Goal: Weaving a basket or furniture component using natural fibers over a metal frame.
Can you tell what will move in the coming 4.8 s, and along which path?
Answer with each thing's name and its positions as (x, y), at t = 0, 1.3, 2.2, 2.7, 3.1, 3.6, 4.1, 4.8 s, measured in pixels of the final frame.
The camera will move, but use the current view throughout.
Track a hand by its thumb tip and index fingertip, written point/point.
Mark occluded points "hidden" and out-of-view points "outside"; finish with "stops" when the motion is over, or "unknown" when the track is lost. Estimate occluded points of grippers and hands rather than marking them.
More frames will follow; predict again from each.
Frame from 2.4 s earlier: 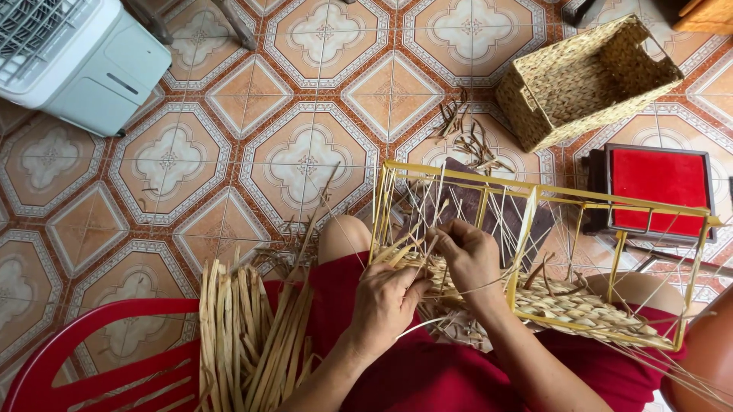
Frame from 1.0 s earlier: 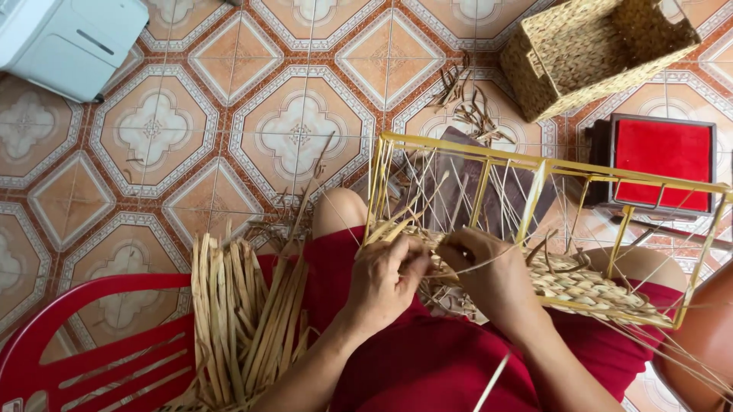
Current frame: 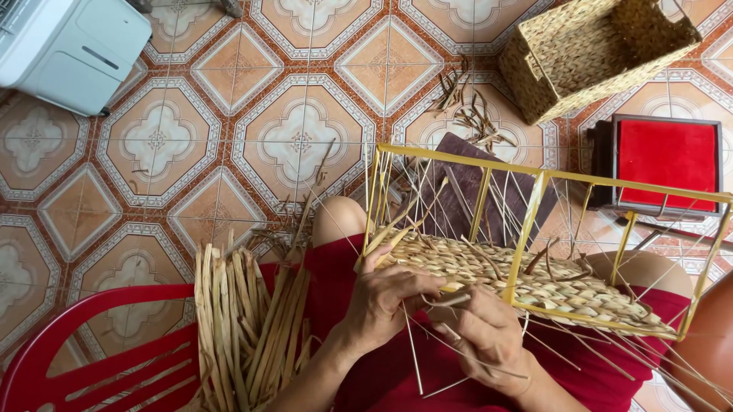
yellow metal basket frame with partial weaving: (536, 240) (539, 236) (531, 231) (534, 238) (532, 239) (526, 234) (525, 223) (523, 230)
left hand: (431, 291)/(441, 284) (441, 268)/(432, 266) (448, 289)/(446, 276) (456, 295)/(457, 284) (456, 299)/(455, 284) (451, 279)/(442, 279) (448, 258)/(440, 256) (464, 287)/(456, 264)
right hand: (435, 320)/(432, 308) (462, 226)/(454, 217) (465, 248)/(465, 255) (455, 303)/(460, 296) (455, 308)/(459, 300) (465, 211)/(459, 226) (543, 292)/(525, 279) (490, 229)/(489, 235)

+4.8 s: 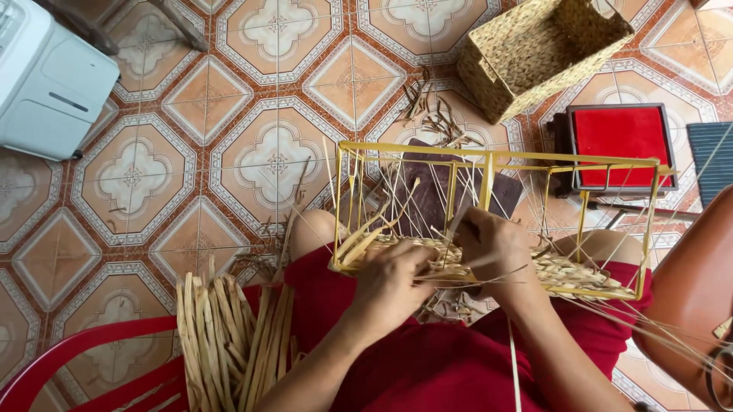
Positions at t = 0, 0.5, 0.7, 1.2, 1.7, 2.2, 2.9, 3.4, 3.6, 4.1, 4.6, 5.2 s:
left hand: (441, 281)/(432, 261) (451, 284)/(444, 274) (452, 284)/(441, 276) (460, 291)/(442, 280) (450, 266)/(439, 264) (448, 270)/(445, 263) (440, 260)/(431, 254) (448, 280)/(439, 264) (454, 285)/(451, 271) (472, 297)/(463, 278) (468, 285)/(458, 279) (462, 277)/(456, 278)
right hand: (460, 223)/(460, 229) (462, 286)/(461, 285) (462, 298)/(461, 292) (467, 266)/(471, 270) (451, 190)/(450, 197) (460, 192)/(455, 203) (559, 339)/(537, 324) (461, 238)/(462, 235) (465, 236)/(471, 241) (468, 298)/(475, 295) (473, 280)/(481, 284) (468, 233)/(472, 246)

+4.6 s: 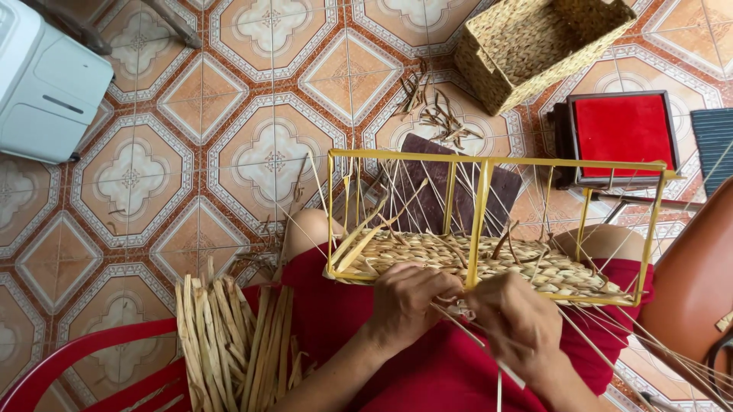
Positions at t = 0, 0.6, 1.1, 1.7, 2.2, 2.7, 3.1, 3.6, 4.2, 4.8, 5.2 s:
left hand: (466, 290)/(456, 284) (460, 282)/(453, 282) (467, 292)/(459, 285) (458, 264)/(450, 258) (453, 256)/(452, 255) (405, 217)/(415, 224) (438, 231)/(436, 233) (349, 288)/(367, 209) (413, 275)/(424, 268) (424, 274)/(418, 245) (426, 277)/(422, 269)
right hand: (470, 287)/(479, 291) (464, 237)/(469, 251) (465, 291)/(472, 290) (463, 188)/(467, 197) (478, 204)/(466, 202) (449, 298)/(449, 275) (437, 302)/(434, 265) (375, 267)/(375, 259) (360, 248)/(357, 247) (453, 277)/(434, 250) (462, 284)/(456, 276)

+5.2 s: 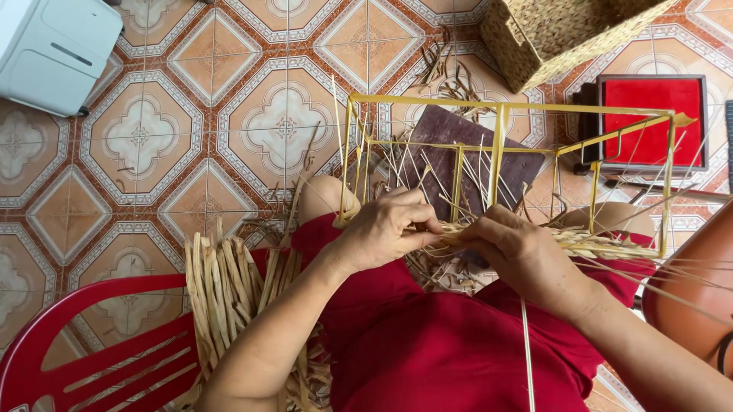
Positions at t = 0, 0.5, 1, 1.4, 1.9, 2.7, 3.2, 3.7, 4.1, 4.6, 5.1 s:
yellow metal basket frame with partial weaving: (502, 179) (499, 172) (499, 172) (498, 171) (492, 165) (507, 175) (497, 177) (495, 172) (485, 173) (493, 171) (486, 171)
left hand: (434, 239)/(431, 231) (441, 236)/(436, 223) (452, 223)/(433, 228) (444, 187)/(426, 202) (434, 155)/(430, 173) (363, 186)/(354, 148) (391, 236)/(389, 202) (393, 229)/(394, 211) (364, 207)/(372, 196) (490, 250)/(496, 229) (502, 235)/(493, 210)
right hand: (471, 246)/(465, 238) (470, 247)/(473, 234) (477, 238)/(492, 234) (529, 257)/(521, 243) (572, 273)/(554, 257) (464, 244)/(485, 183) (450, 225)/(451, 214) (432, 231)/(441, 221) (504, 208)/(493, 206) (529, 269)/(524, 235) (513, 204)/(527, 190)

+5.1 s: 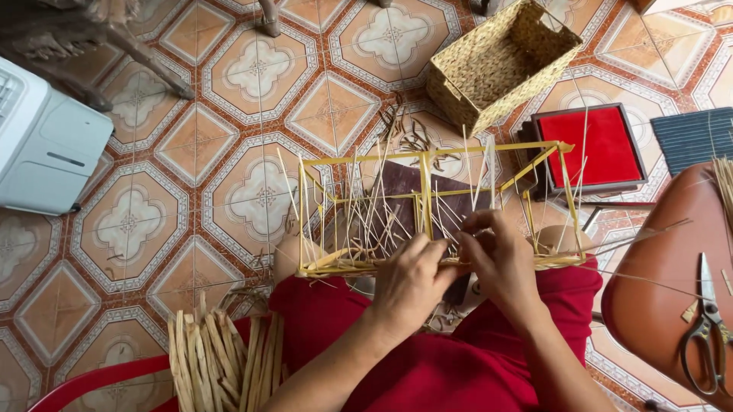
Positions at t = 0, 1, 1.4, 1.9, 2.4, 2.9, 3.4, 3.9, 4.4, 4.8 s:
left hand: (456, 268)/(445, 246) (423, 256)/(409, 234) (449, 265)/(448, 237) (458, 257)/(452, 254) (466, 264)/(456, 248) (472, 246)/(465, 242) (474, 272)/(469, 259) (475, 261)/(479, 267) (484, 258)/(477, 257) (484, 248)/(473, 248)
right hand: (461, 238)/(471, 224) (451, 238)/(455, 221) (461, 241)/(462, 232) (473, 259)/(480, 243) (472, 238)/(471, 226) (495, 255)/(503, 242) (486, 238)/(492, 234) (497, 268)/(500, 273) (512, 261)/(505, 256) (507, 245)/(523, 236)

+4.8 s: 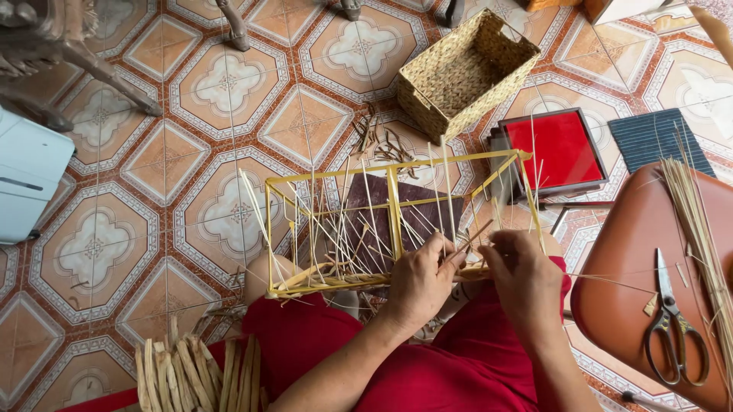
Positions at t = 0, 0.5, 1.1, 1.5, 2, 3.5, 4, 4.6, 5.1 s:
left hand: (462, 253)/(452, 253) (465, 273)/(458, 269) (472, 266)/(477, 267) (466, 266)/(459, 266) (471, 258)/(460, 264) (494, 250)/(480, 228) (506, 243)/(496, 249) (515, 285)/(512, 269) (507, 279)/(501, 267)
right hand: (484, 249)/(499, 239) (472, 240)/(479, 236) (495, 266)/(495, 265) (473, 231)/(473, 227) (485, 238)/(489, 226) (499, 238)/(501, 231) (561, 299)/(556, 279) (513, 229)/(512, 219) (516, 232)/(512, 228)

